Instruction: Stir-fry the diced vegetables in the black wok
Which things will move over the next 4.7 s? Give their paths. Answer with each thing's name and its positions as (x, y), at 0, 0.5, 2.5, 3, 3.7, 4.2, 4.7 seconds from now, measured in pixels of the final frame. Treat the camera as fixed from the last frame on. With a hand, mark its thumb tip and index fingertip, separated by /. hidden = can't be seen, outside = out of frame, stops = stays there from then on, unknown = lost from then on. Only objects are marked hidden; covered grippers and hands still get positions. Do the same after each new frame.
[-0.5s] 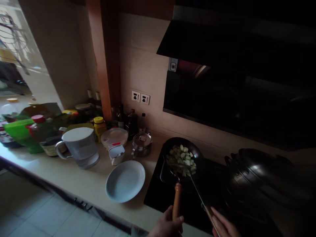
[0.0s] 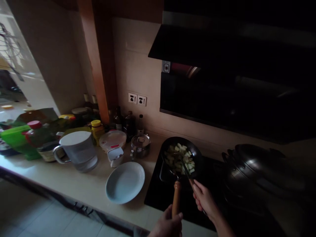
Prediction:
metal spatula with wooden handle: (188, 174) (190, 172) (191, 150) (200, 166) (187, 165) (197, 161) (207, 185)
left hand: (180, 212)/(177, 205) (179, 214)/(176, 207) (181, 207)/(178, 201) stops
right hand: (194, 184)/(194, 180) (195, 186)/(196, 182) (206, 153)/(202, 156) (215, 155)/(208, 158) (202, 160)/(200, 165) (203, 163)/(201, 169) (227, 203)/(223, 198)

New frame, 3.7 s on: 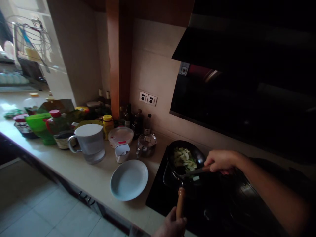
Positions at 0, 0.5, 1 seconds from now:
metal spatula with wooden handle: (196, 172) (204, 169) (214, 196)
right hand: (213, 169)/(210, 174) (211, 172)/(208, 178) (236, 220)/(230, 213)

